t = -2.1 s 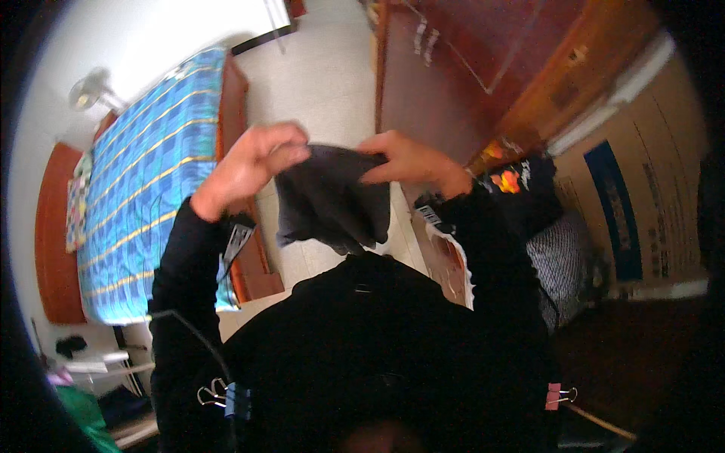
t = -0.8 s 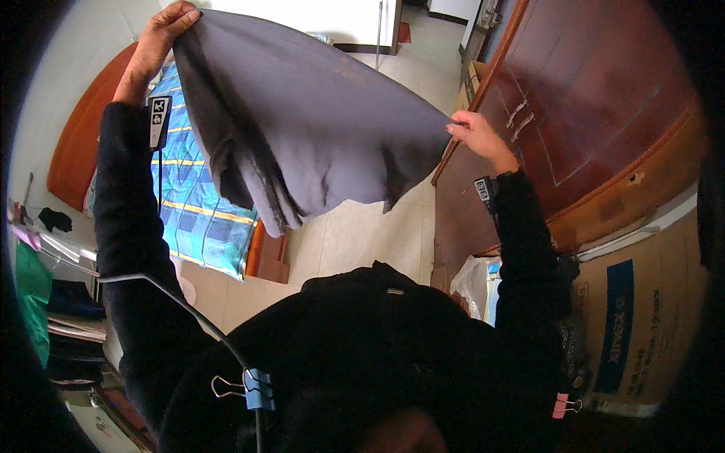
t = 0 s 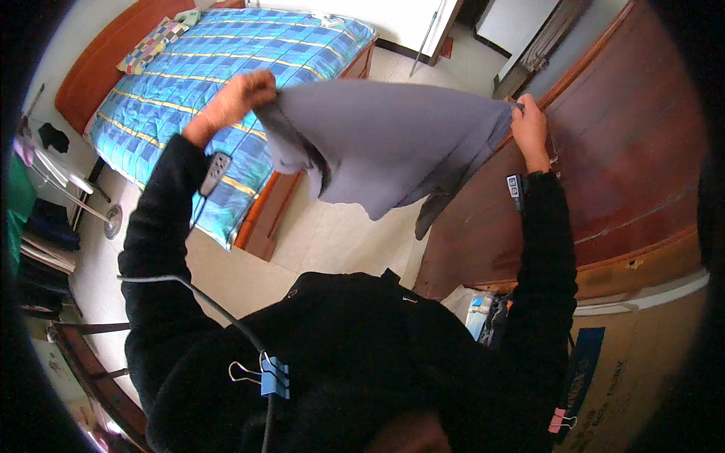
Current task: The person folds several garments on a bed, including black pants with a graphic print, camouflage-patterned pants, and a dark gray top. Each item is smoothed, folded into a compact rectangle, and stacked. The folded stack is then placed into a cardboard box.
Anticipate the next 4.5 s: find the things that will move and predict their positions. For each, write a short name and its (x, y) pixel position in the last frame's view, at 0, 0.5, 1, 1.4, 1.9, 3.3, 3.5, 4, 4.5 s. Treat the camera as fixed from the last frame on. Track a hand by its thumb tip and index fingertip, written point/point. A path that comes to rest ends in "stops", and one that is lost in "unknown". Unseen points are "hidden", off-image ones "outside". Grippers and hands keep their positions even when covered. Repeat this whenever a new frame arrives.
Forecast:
dark gray long-sleeved top: (383, 138) (417, 161) (392, 117) (364, 111) (324, 112) (313, 159) (310, 151) (318, 123) (295, 127)
left hand: (270, 96)/(268, 92) (330, 227)/(340, 225) (391, 254)/(403, 248) (390, 234)/(402, 185) (384, 173)/(376, 139) (235, 148)/(237, 146) (227, 130)/(227, 127) (204, 90)/(205, 86) (225, 94)/(217, 94)
right hand: (515, 107)/(520, 101) (495, 59)/(498, 56) (440, 20)/(438, 20) outside/(382, 1) outside/(339, 1) (418, 45)/(414, 43) (420, 53)/(415, 51) (411, 53)/(404, 54) (417, 60)/(411, 58)

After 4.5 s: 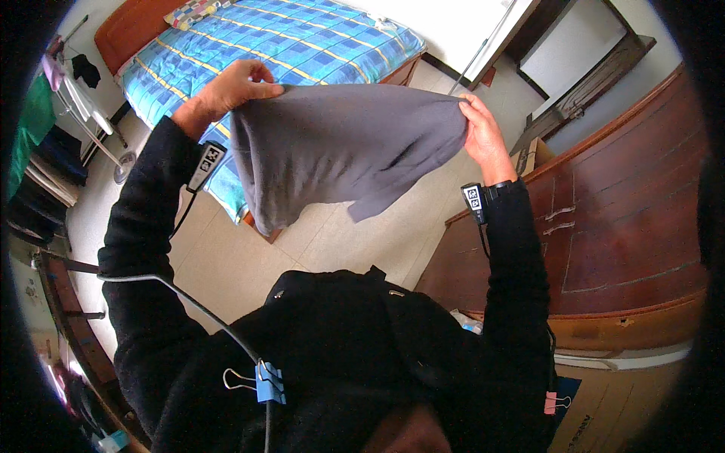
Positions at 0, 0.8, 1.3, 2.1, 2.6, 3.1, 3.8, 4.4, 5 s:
dark gray long-sleeved top: (338, 138) (340, 209) (252, 165) (340, 158) (305, 155) (302, 132) (314, 149) (365, 184) (366, 211)
left hand: (280, 91)/(270, 86) (263, 177)/(261, 172) (283, 107)/(283, 102) (241, 15)/(248, 3) outside outside (245, 2)/outside (339, 137)/(339, 137) (369, 159)/(370, 155)
right hand: (461, 102)/(456, 98) (439, 166)/(442, 165) (390, 176)/(389, 174) (363, 184)/(357, 182) (370, 243)/(353, 219) (358, 226)/(346, 186) (390, 201)/(390, 200) (392, 176)/(391, 182) (382, 155)/(382, 157)

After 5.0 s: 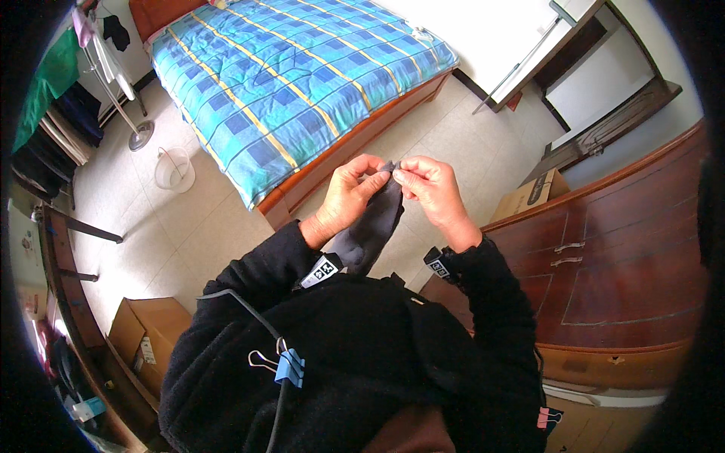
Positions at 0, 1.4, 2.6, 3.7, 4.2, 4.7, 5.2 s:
dark gray long-sleeved top: (374, 224) (372, 219) (399, 178) (398, 195) (396, 209) (395, 198) (397, 199)
left hand: (385, 175)/(385, 171) (405, 164)/(409, 154) (389, 205)/(393, 189) (393, 197)/(393, 190) (377, 222)/(369, 213) (378, 220)/(380, 215) (377, 209)/(378, 203)
right hand: (398, 173)/(398, 175) (413, 157)/(419, 152) (441, 134)/(443, 127) (429, 162)/(431, 158) (449, 174)/(449, 168) (443, 172)/(444, 164) (438, 175)/(440, 168)

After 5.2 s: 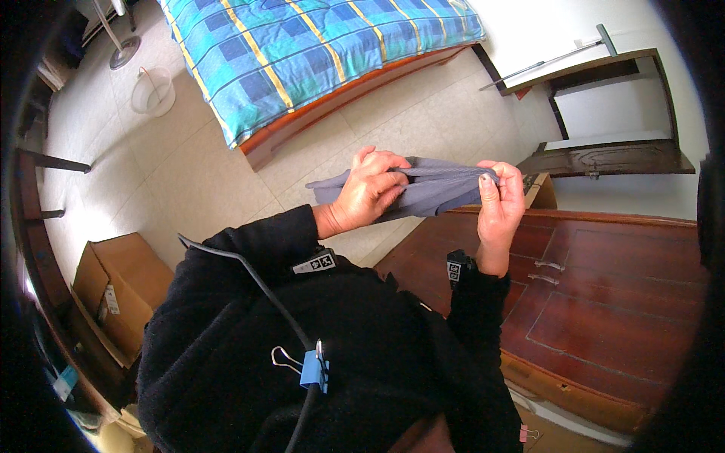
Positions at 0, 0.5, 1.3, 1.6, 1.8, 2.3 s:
dark gray long-sleeved top: (428, 188) (433, 173) (430, 199) (444, 203) (455, 207) (471, 198)
left hand: (398, 189)/(403, 184) (420, 136)/(426, 130) (488, 147)/(490, 137) (503, 173)/(504, 156) (474, 192)/(476, 175) (389, 212)/(394, 200)
right hand: (484, 178)/(488, 171) (533, 162)/(534, 155) (486, 155)/(492, 148) (515, 170)/(518, 161) (531, 185)/(535, 173) (586, 189)/(585, 173)

